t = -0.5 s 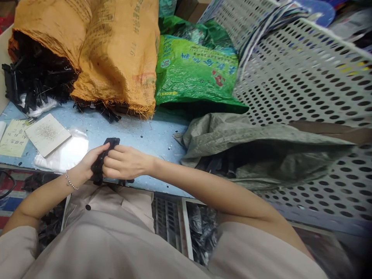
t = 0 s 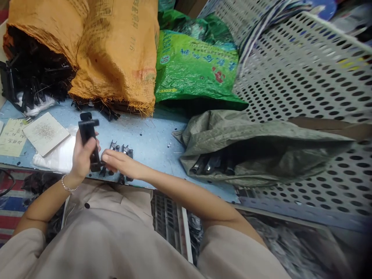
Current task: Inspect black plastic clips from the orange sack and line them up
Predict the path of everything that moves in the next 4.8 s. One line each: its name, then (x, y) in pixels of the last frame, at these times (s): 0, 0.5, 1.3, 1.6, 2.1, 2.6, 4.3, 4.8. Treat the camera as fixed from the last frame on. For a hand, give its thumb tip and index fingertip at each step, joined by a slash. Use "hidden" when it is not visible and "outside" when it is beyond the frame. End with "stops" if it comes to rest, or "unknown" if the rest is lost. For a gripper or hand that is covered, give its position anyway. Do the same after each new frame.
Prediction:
black plastic clip: (90, 141) (87, 140) (108, 161) (117, 163) stops
black plastic clip: hidden hidden hidden (94, 139) (89, 144) (104, 158) stops
black plastic clip: hidden hidden hidden hidden hidden hidden (86, 151) (99, 158)
left hand: (94, 138)/(93, 133) (95, 138)/(85, 127) (105, 149)/(101, 142) (93, 130)/(96, 127) (86, 128)/(93, 130) (100, 146)/(99, 142) (92, 147)/(90, 140) (96, 157)/(96, 147)
right hand: (101, 158)/(106, 166) (96, 155)/(100, 161) (109, 117)/(111, 111) (107, 136)/(103, 145) (97, 156)/(101, 155) (125, 108)/(123, 103) (198, 146)/(192, 150) (102, 181)/(102, 165)

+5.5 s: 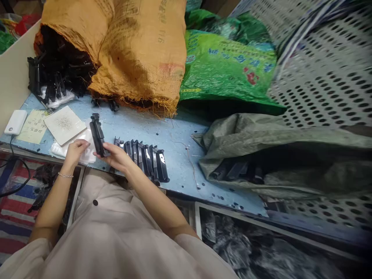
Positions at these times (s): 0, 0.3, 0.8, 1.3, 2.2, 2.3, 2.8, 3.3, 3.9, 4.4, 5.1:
black plastic clip: (137, 157) (137, 157) (137, 157) (137, 157) (137, 157) (137, 157) (137, 157) (129, 161) (102, 144) (103, 142) (103, 161)
black plastic clip: (121, 147) (121, 147) (121, 147) (115, 153) (103, 142) (107, 142) (89, 153) hidden hidden hidden hidden
black plastic clip: (97, 135) (103, 133) (88, 147) hidden hidden hidden hidden hidden hidden hidden hidden
small clear plastic bag: hidden hidden hidden hidden hidden hidden hidden hidden (89, 144) (90, 144) (94, 152)
left hand: (89, 143)/(88, 144) (78, 146)/(84, 144) (90, 169)/(100, 154) (62, 190)/(64, 190) (84, 146)/(83, 147) (81, 149)/(85, 147) (96, 176)/(104, 160) (72, 187)/(75, 185) (97, 152)/(92, 153) (93, 151)/(87, 151) (93, 165)/(98, 150)
right hand: (101, 144)/(100, 146) (105, 142)/(106, 143) (92, 156)/(89, 159) (117, 161)/(120, 149) (102, 147)/(102, 147) (109, 150)/(108, 147) (95, 161)/(95, 163) (131, 151)/(123, 150) (105, 153)/(101, 154) (105, 152)/(104, 155) (104, 164)/(104, 165)

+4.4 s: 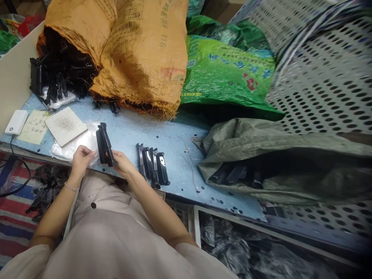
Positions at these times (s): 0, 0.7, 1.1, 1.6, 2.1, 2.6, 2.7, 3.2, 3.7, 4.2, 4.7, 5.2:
black plastic clip: (105, 144) (106, 164) (70, 196) hidden hidden hidden hidden hidden hidden hidden hidden hidden
black plastic clip: (145, 163) (145, 163) (145, 163) (136, 160) (102, 139) (103, 156) (102, 156) (58, 191) hidden hidden hidden hidden
black plastic clip: (160, 168) (160, 168) (160, 168) (160, 168) (160, 168) (160, 168) (160, 168) (156, 162) (141, 161) (104, 139) (102, 139) (100, 154)
small clear plastic bag: (91, 146) (95, 154) (71, 181) hidden hidden hidden hidden hidden hidden hidden hidden hidden
small clear plastic bag: hidden hidden hidden (91, 145) (89, 146) (91, 142) (93, 146) (59, 188) hidden hidden hidden hidden
left hand: (93, 152)/(87, 153) (93, 167)/(98, 151) (70, 190)/(79, 184) (95, 157)/(94, 154) (94, 144)/(91, 146) (84, 148)/(90, 137) (90, 157)/(99, 145) (63, 194)/(65, 191) (89, 160)/(87, 160) (89, 145)/(85, 147) (88, 148)/(80, 148) (83, 151)/(89, 148)
right hand: (106, 154)/(105, 156) (104, 166)/(104, 167) (120, 165)/(111, 157) (141, 168)/(144, 164) (103, 146)/(102, 146) (104, 159)/(103, 162) (101, 158)/(101, 161) (141, 160)/(139, 156) (143, 168)/(142, 167) (104, 147)/(101, 147) (103, 149)/(102, 149) (107, 160)/(105, 161)

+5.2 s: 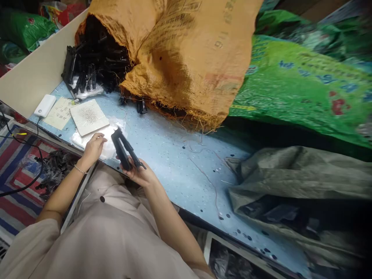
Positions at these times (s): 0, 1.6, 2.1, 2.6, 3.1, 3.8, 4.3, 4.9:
black plastic clip: hidden (148, 125) (206, 154) (174, 156) (187, 170) stops
black plastic clip: hidden hidden hidden hidden hidden (140, 143) (133, 136) (135, 140)
left hand: (101, 143)/(107, 141) (104, 160)/(109, 158) (142, 152)/(138, 138) (143, 153)/(140, 151) (141, 154)/(142, 150) (142, 133)/(146, 130) (139, 135)/(136, 128) (139, 132)/(138, 137)
right hand: (125, 157)/(122, 158) (141, 144)/(138, 143) (147, 138)/(143, 145) (166, 113)/(164, 112) unknown

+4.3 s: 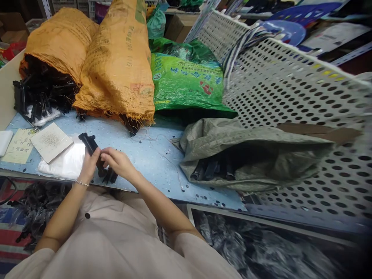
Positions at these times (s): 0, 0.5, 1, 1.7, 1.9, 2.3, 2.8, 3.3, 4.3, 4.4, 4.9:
black plastic clip: (93, 151) (98, 154) (106, 167) (121, 168) stops
black plastic clip: hidden hidden hidden (101, 158) (101, 160) (115, 156) (98, 156) (96, 160) (107, 166) stops
black plastic clip: hidden hidden hidden hidden hidden hidden hidden hidden hidden (131, 124) (94, 145)
left hand: (98, 148)/(96, 143) (98, 146)/(100, 150) (104, 158)/(101, 161) (104, 150)/(104, 149) (104, 150)/(107, 153) (114, 163)/(105, 141) (97, 147)/(96, 144) (100, 153)/(97, 144) (104, 160)/(102, 150) (101, 158)/(99, 149) (86, 141)/(88, 133)
right hand: (101, 157)/(99, 156) (100, 168)/(106, 171) (125, 129)/(126, 125) (107, 146)/(107, 148) (107, 150)/(109, 150) (114, 141)/(115, 151) (98, 171)/(103, 172) (103, 148)/(105, 150) (136, 119)/(138, 121) (134, 123)/(137, 124) (120, 151)/(114, 143)

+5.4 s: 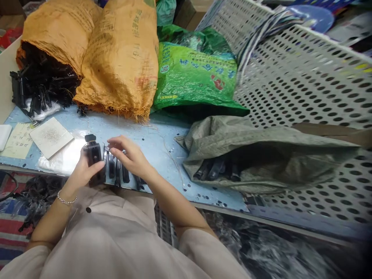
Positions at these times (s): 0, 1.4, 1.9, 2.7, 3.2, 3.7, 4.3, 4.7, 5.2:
black plastic clip: (122, 172) (122, 172) (122, 172) (122, 172) (122, 172) (122, 172) (125, 164) (134, 153) (134, 153)
black plastic clip: (94, 159) (78, 155) (103, 163) (103, 163) (103, 163) (103, 163) (103, 163) (103, 163) (102, 155)
black plastic clip: hidden hidden hidden (105, 136) (99, 154) (98, 154) (95, 162) (101, 158) (112, 154)
left hand: (104, 164)/(100, 148) (84, 152)/(81, 140) (100, 155)/(98, 145) (89, 147)/(92, 139) (101, 152)/(103, 145) (97, 146)/(101, 147) (96, 154)/(97, 148) (100, 153)/(94, 144) (102, 163)/(99, 151)

